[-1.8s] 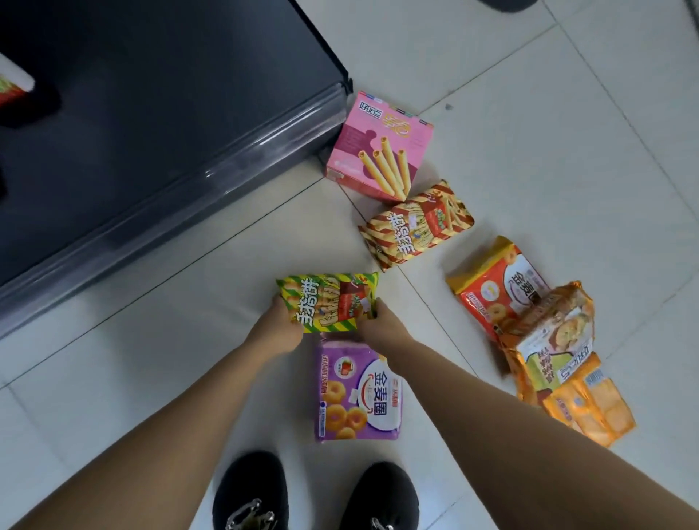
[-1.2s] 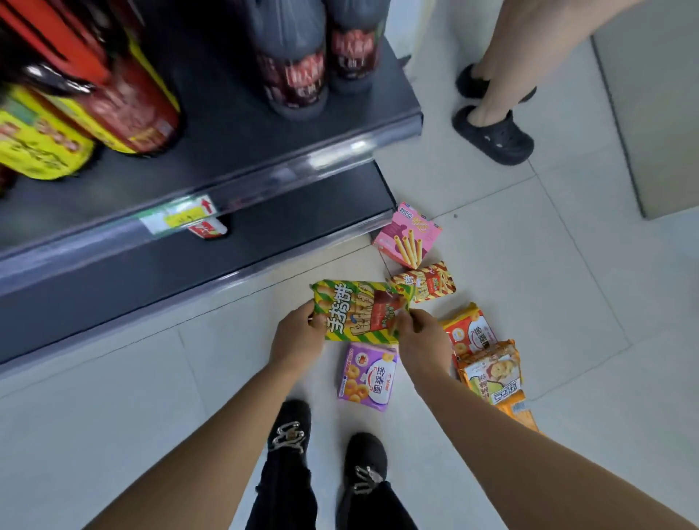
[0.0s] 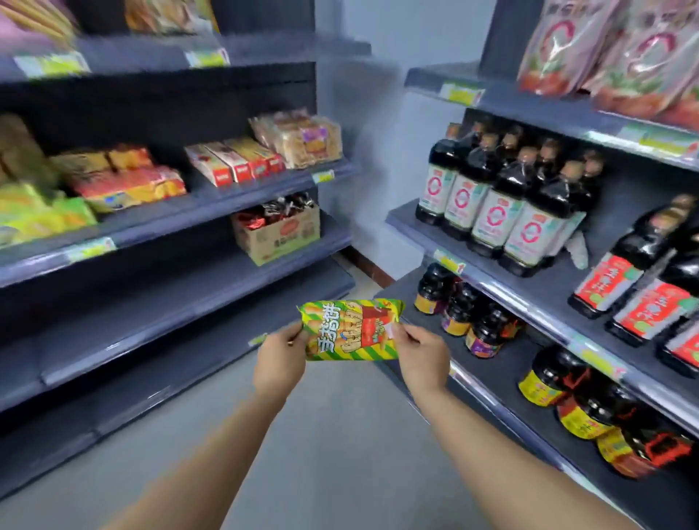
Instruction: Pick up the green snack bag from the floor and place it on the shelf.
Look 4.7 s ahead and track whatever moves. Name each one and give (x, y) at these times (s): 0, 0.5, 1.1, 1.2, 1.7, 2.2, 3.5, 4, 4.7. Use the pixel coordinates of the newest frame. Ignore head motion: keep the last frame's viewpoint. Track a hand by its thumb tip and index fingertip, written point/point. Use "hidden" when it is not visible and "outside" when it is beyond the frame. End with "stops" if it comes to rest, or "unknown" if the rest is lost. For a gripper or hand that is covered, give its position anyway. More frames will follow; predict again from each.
green and yellow striped snack bag: (349, 330) (109, 231) outside outside outside hidden hidden hidden hidden
left hand: (306, 330)/(319, 330) (50, 247)/(60, 240) outside outside unknown
right hand: (392, 324)/(393, 339) (166, 215)/(171, 224) outside outside outside outside outside outside outside

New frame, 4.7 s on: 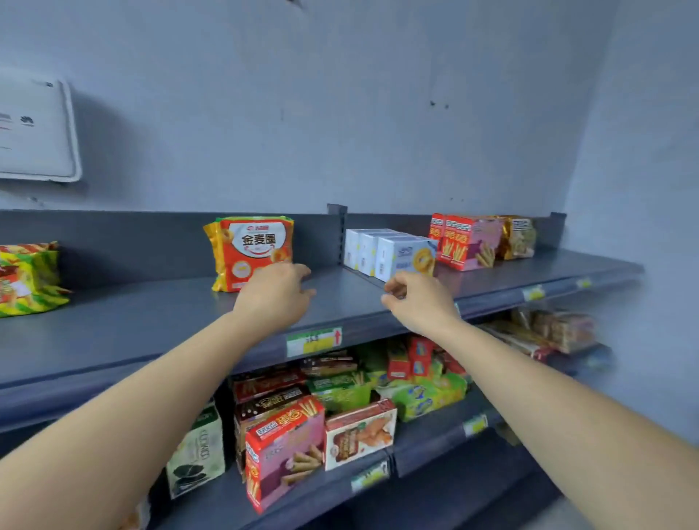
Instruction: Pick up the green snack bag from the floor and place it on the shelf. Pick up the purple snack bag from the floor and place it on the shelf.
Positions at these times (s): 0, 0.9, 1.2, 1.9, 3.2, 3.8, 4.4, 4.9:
left hand: (310, 285)/(306, 270) outside outside outside unknown
right hand: (384, 294)/(384, 289) outside outside unknown

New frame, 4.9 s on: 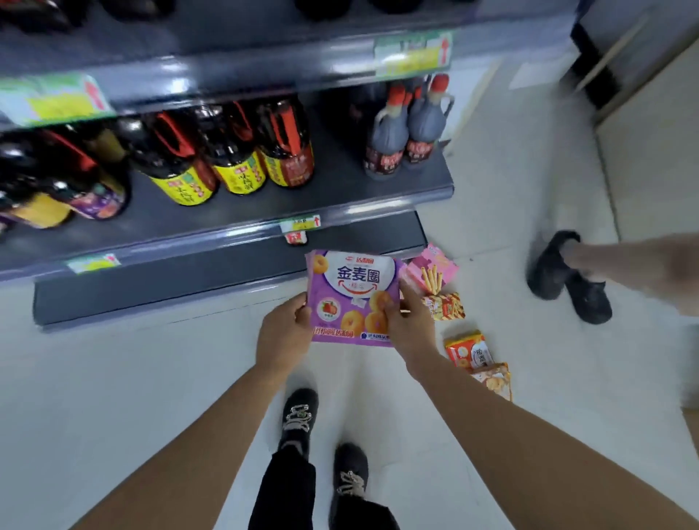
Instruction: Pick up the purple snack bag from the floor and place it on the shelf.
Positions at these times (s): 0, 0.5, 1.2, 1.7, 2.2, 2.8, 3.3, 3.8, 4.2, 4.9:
purple snack bag: (353, 298) (3, 379) hidden hidden hidden hidden hidden hidden hidden hidden
left hand: (312, 302)/(319, 304) outside unknown
right hand: (387, 293)/(391, 277) (68, 332)/(70, 294) unknown

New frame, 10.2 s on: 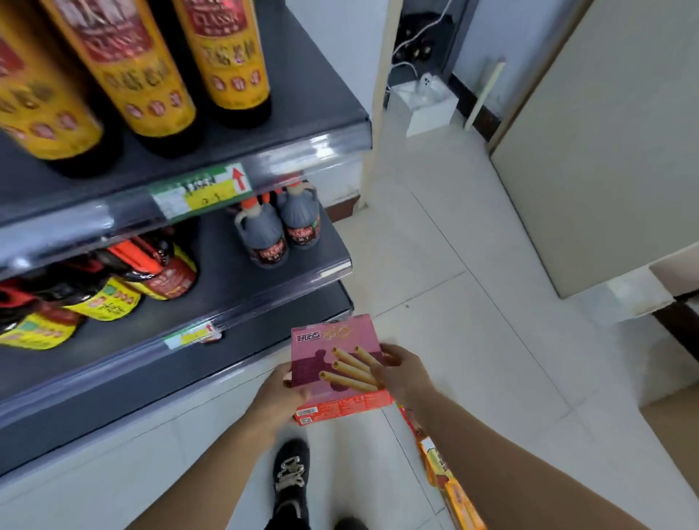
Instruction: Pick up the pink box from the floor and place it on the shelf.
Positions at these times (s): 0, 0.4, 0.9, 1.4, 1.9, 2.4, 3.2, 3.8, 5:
pink egg roll box: (340, 367) (166, 460) hidden hidden hidden hidden hidden hidden hidden
left hand: (317, 394)/(309, 371) outside/(97, 509) unknown
right hand: (374, 367)/(376, 349) (236, 438)/(220, 409) unknown

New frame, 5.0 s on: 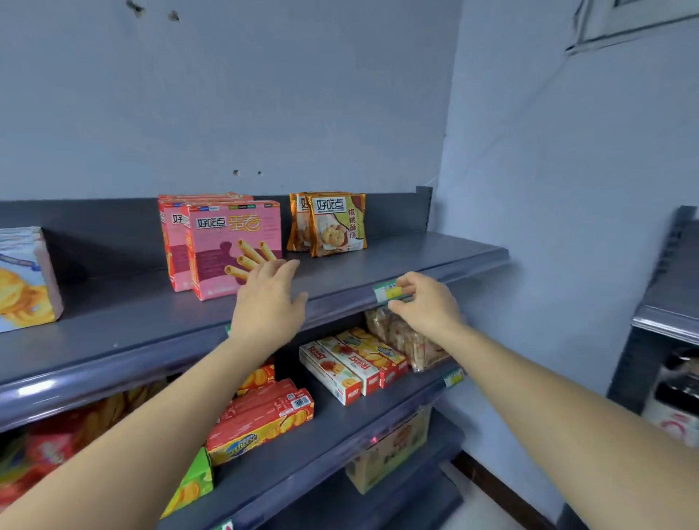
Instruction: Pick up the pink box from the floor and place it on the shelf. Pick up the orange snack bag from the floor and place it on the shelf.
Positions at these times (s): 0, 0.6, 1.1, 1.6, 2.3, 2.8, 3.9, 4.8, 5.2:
left hand: (303, 291)/(293, 259) (592, 457)/(576, 423) outside unknown
right hand: (390, 301)/(395, 282) outside unknown

